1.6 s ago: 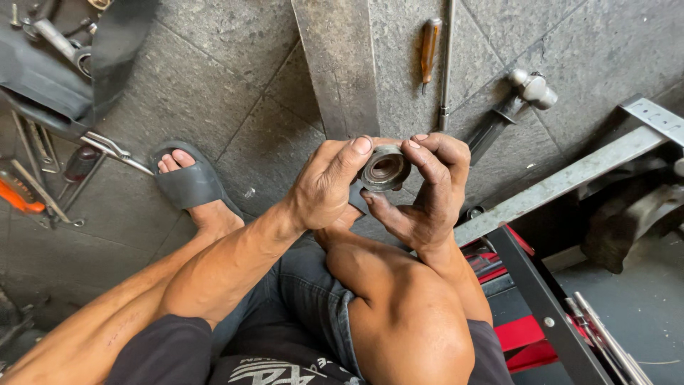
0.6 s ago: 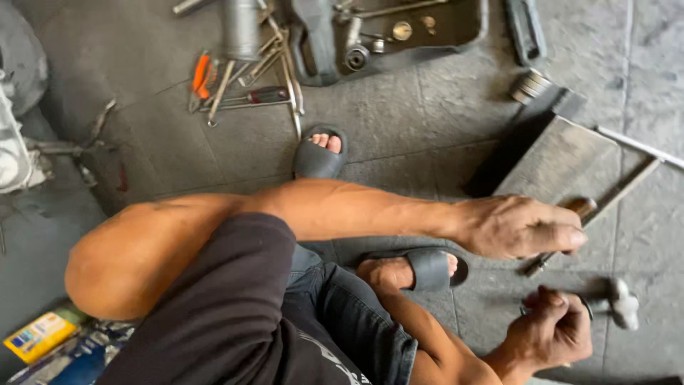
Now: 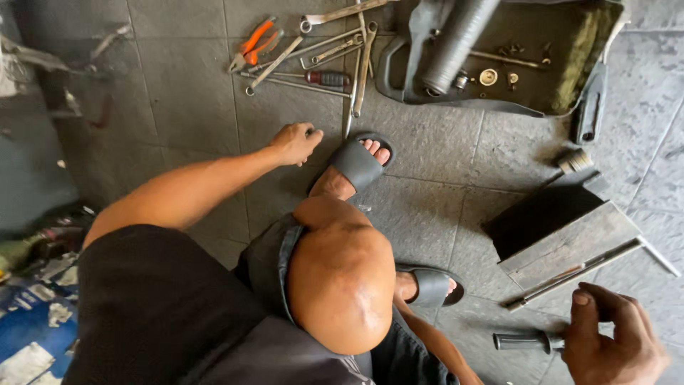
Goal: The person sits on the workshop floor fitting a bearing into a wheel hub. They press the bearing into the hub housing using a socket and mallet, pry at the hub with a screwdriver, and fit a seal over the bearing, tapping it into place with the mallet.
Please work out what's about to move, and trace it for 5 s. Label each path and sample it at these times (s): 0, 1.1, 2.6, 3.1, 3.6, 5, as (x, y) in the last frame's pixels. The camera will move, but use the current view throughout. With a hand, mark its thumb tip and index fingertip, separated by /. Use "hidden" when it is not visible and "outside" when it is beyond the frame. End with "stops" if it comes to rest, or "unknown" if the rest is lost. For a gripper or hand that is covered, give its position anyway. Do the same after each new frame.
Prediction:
round metal bearing hub: (605, 327) (316, 138) hidden hidden (496, 246) (497, 242)
amber-handled screwdriver: (561, 276) (563, 280) outside hidden hidden hidden
right hand: (585, 300)/(585, 297) (556, 280)/(563, 288) outside outside unknown

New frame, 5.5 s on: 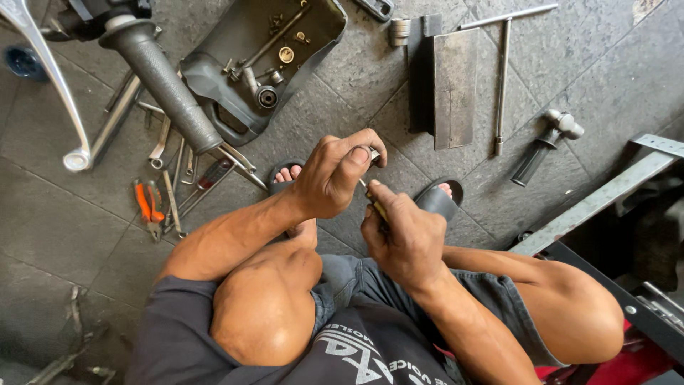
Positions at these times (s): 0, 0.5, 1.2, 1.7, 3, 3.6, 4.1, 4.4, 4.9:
round metal bearing hub: (370, 155) (370, 160) (372, 164) (370, 166) (377, 172) (373, 168) (375, 170) (374, 175) (373, 178)
small yellow and black screwdriver: (376, 203) (376, 206) (377, 209) (378, 212) (411, 189) (388, 207) (390, 212) (394, 214) (392, 217)
left hand: (367, 152)/(377, 163) (364, 150)/(381, 161) (365, 148)/(383, 166) (360, 151)/(382, 166) (374, 146)/(390, 167) (364, 150)/(385, 168) (360, 176)/(393, 155) (358, 187)/(395, 160) (360, 192)/(397, 163)
right hand: (376, 204)/(378, 179) (374, 206)/(378, 183) (374, 210)/(377, 186) (372, 216)/(373, 190) (403, 193)/(406, 170) (388, 207)/(389, 184) (388, 213)/(389, 189) stops

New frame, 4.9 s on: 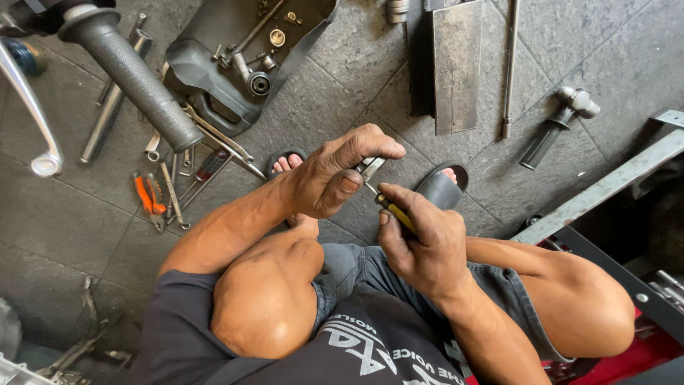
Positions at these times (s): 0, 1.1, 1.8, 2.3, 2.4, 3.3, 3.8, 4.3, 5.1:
round metal bearing hub: (370, 167) (376, 166) (385, 163) (360, 134) (350, 136) (355, 122) (372, 145) (380, 156) (378, 159)
small yellow and black screwdriver: (392, 207) (399, 207) (414, 190) (467, 181) (463, 182) (434, 188) (429, 175) (413, 179) (413, 180)
left hand: (355, 183)/(395, 150) (364, 183)/(394, 148) (368, 171)/(400, 142) (369, 144)/(370, 117) (364, 140)/(356, 111) (338, 97)/(375, 115) (355, 116)/(399, 142) (365, 130)/(401, 145) (360, 128)/(397, 141)
right hand: (390, 208)/(388, 182) (394, 209)/(391, 188) (405, 196)/(403, 171) (459, 182)/(461, 159) (460, 185)/(460, 162) (431, 194)/(431, 167) (401, 184)/(425, 140) (371, 181)/(394, 129) (373, 185)/(394, 130)

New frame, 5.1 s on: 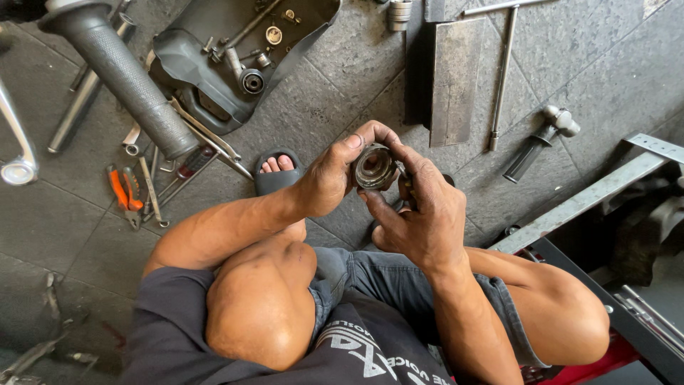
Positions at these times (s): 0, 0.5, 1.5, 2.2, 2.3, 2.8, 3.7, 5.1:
small yellow and black screwdriver: (408, 190) (405, 191) (403, 196) (401, 196) (405, 192) (394, 196) (405, 195) (404, 203)
left hand: (358, 134)/(394, 149) (356, 137)/(393, 152) (360, 146)/(385, 163) (353, 144)/(386, 164) (355, 144)/(387, 164) (355, 145)/(386, 167) (349, 147)/(388, 166) (367, 148)/(397, 165)
right hand: (368, 193)/(394, 139) (364, 198)/(394, 139) (364, 205)/(388, 147) (358, 206)/(384, 148) (360, 202)/(387, 144) (359, 202)/(385, 144) (360, 203)/(389, 147) (358, 204)/(401, 157)

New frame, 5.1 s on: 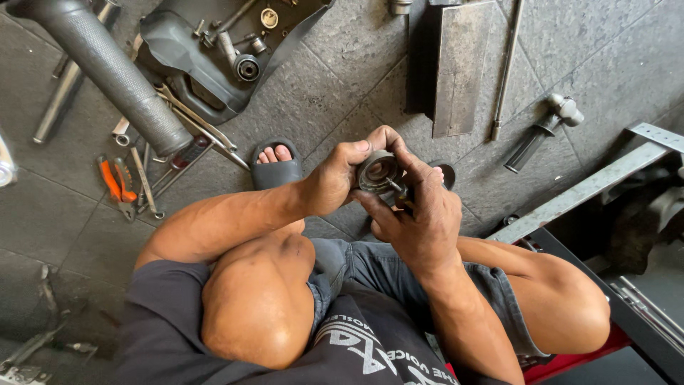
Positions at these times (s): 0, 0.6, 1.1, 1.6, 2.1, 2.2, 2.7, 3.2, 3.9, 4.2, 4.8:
round metal bearing hub: (378, 172) (398, 161) (397, 163) (395, 165) (393, 166) (393, 166) (398, 162) (399, 164) (398, 161) (399, 155) (465, 125)
small yellow and black screwdriver: (405, 197) (423, 185) (433, 187) (432, 190) (432, 190) (431, 190) (444, 179) (436, 173) (440, 172) (439, 170) (504, 139)
left hand: (367, 140)/(398, 157) (375, 165)/(405, 144) (376, 164)/(405, 140) (372, 169)/(405, 143) (370, 174)/(405, 150) (371, 172)/(405, 149) (375, 173)/(402, 138) (375, 174)/(404, 135) (373, 159)/(396, 147) (378, 152)/(399, 142) (446, 116)/(452, 110)
right hand: (358, 198)/(402, 149) (376, 180)/(426, 151) (384, 188)/(425, 147) (386, 192)/(423, 151) (385, 193)/(423, 151) (384, 193)/(422, 151) (418, 182)/(428, 153) (417, 175)/(417, 153) (418, 176)/(415, 161) (418, 171)/(416, 160) (483, 135)/(474, 139)

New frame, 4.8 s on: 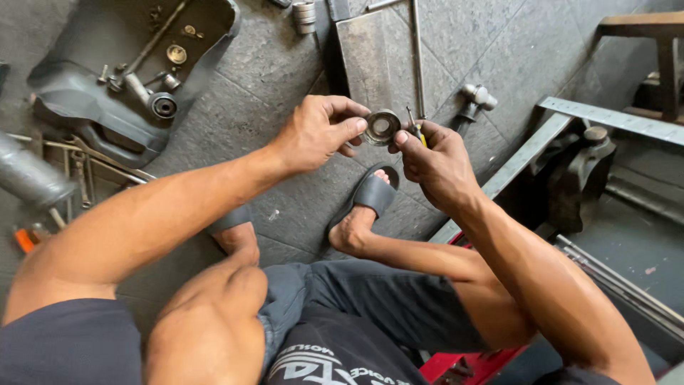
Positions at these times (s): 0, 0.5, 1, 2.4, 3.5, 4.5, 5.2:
round metal bearing hub: (382, 126) (371, 92) stops
small yellow and black screwdriver: (418, 133) (410, 87) (410, 83) (427, 109) (427, 109) (427, 109) hidden
large steel socket: (305, 17) (305, 17) (305, 17) (302, 18) (430, 120) (408, 98) (399, 99)
left hand: (361, 121)/(368, 115) (355, 86)/(352, 86) (351, 92)/(347, 93) (303, 24)/outside (393, 104)/(357, 71) (399, 106)/(358, 55) (405, 97)/(362, 53)
right hand: (399, 133)/(394, 138) (378, 98)/(377, 107) (375, 101)/(379, 115) (378, 160)/(382, 151) (424, 130)/(443, 111) (399, 112)/(423, 83) (390, 117)/(412, 86)

